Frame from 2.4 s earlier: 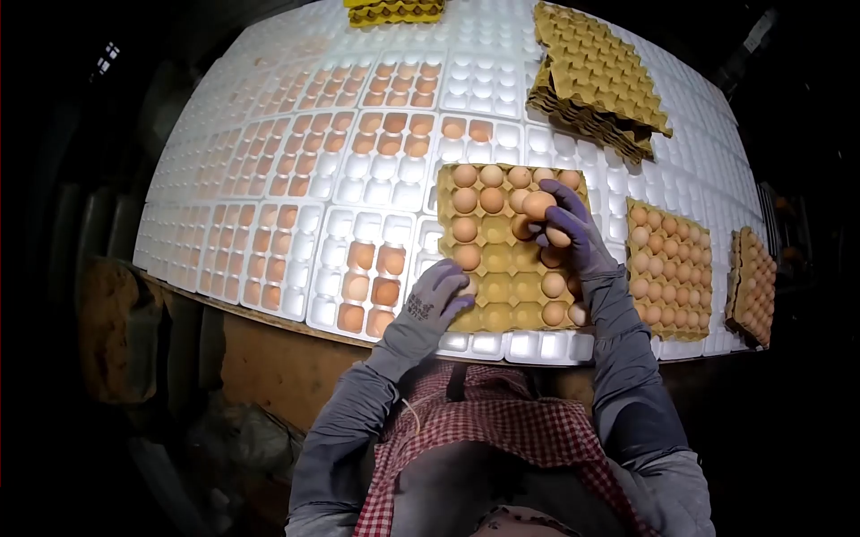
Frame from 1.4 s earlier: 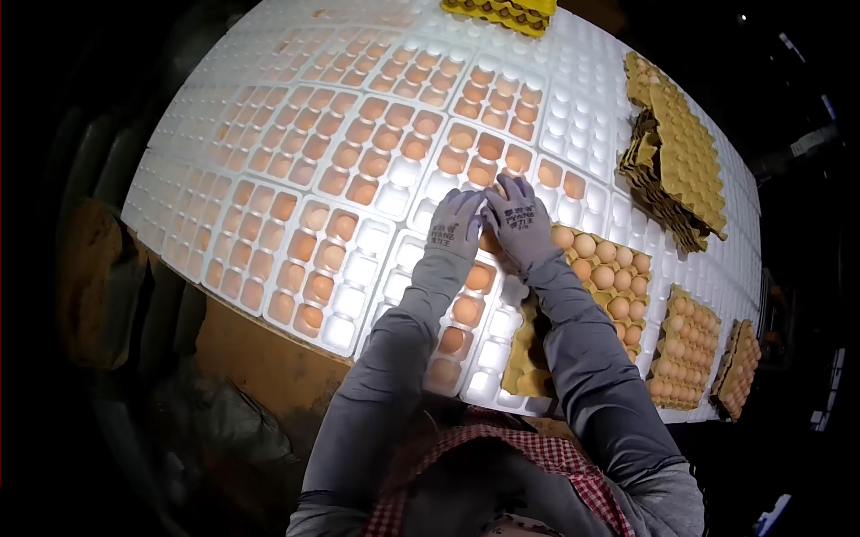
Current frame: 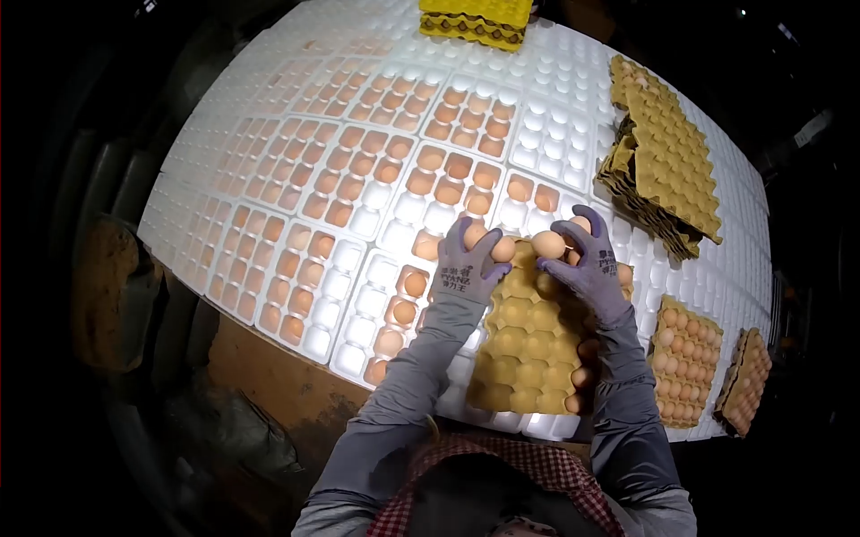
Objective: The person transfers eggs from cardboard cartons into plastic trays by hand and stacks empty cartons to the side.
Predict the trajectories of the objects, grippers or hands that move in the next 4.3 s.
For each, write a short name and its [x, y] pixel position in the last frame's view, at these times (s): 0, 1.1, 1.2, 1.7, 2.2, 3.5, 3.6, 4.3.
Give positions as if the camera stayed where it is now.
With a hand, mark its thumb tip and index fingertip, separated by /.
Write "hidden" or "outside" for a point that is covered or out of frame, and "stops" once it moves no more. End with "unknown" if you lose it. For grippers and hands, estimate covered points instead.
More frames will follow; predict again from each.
left hand: [500, 272]/[491, 239] [454, 305]/[453, 272] [538, 354]/[551, 325] [587, 326]/[587, 309] [586, 384]/[591, 363] [355, 255]/[352, 236] [378, 263]/[374, 242] [601, 324]/[600, 298]
right hand: [539, 265]/[551, 229] [568, 349]/[575, 326] [615, 363]/[624, 342] [625, 339]/[628, 322] [602, 382]/[619, 372] [403, 347]/[396, 327] [456, 410]/[450, 394] [646, 336]/[646, 319]

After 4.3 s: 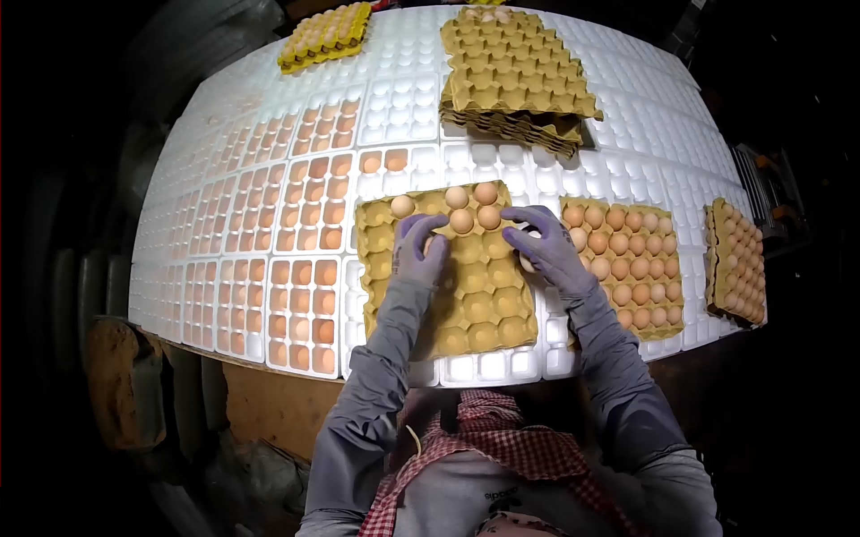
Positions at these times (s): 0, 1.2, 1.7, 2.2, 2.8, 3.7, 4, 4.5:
brown cardboard egg carton: [446, 268] [446, 268] [446, 268] [428, 275] [446, 173] [539, 42] [577, 70] [577, 70]
pair of brown eggs: [460, 209] [358, 168] hidden hidden hidden hidden hidden hidden
pair of brown eggs: [488, 205] [411, 152] hidden hidden hidden hidden hidden hidden
left hand: [447, 243]/[440, 220] [363, 164]/[358, 156] [400, 98]/[398, 94] [357, 251]/[332, 230] [341, 220]/[312, 177] [514, 294]/[512, 271] [571, 306]/[545, 280] [590, 290]/[564, 257]
right hand: [511, 238]/[508, 221] [406, 160]/[402, 147] [410, 216]/[395, 197] [409, 134]/[408, 120] [517, 295]/[496, 277] [585, 96]/[565, 61] [680, 248]/[695, 229] [674, 273]/[675, 266]

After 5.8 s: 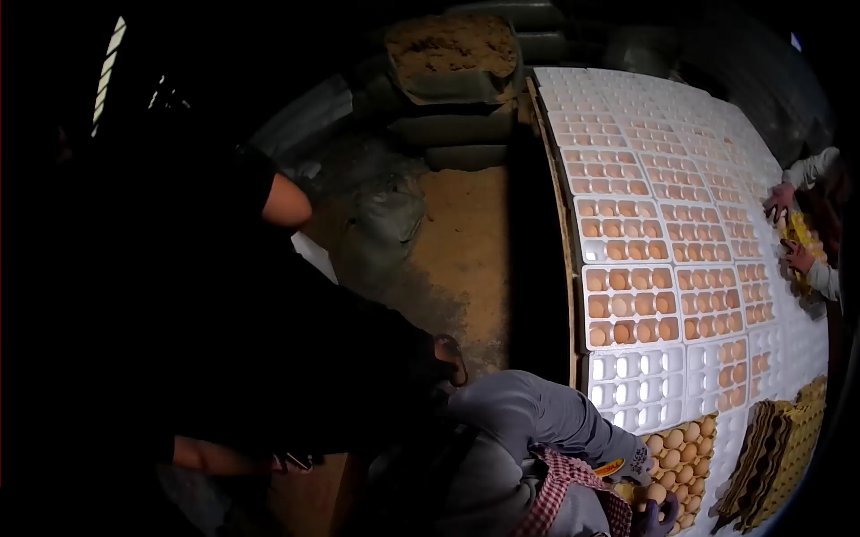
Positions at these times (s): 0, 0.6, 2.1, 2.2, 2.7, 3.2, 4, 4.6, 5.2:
handful of brown eggs: [653, 497] [677, 485] hidden hidden hidden hidden hidden hidden hidden
handful of brown eggs: hidden hidden [702, 431] [702, 431] [699, 429] [696, 354] hidden hidden hidden
handful of brown eggs: hidden hidden hidden hidden [698, 472] [700, 381] hidden hidden hidden
handful of brown eggs: hidden hidden hidden hidden hidden hidden hidden [702, 487] [706, 383]
left hand: [620, 485]/[638, 480] [638, 469]/[663, 458] [666, 438]/[688, 430] [663, 444]/[685, 441] [685, 431]/[701, 426] [690, 363]/[702, 347] [706, 444]/[710, 443] [704, 472]/[720, 459] [596, 249]/[596, 241]
right hand: [648, 504]/[659, 496] [660, 488]/[682, 483] [680, 455]/[699, 447] [681, 459]/[698, 453] [681, 474]/[702, 469] [690, 383]/[696, 375] [724, 480]/[727, 474] [699, 489]/[712, 481] [702, 380]/[712, 376]

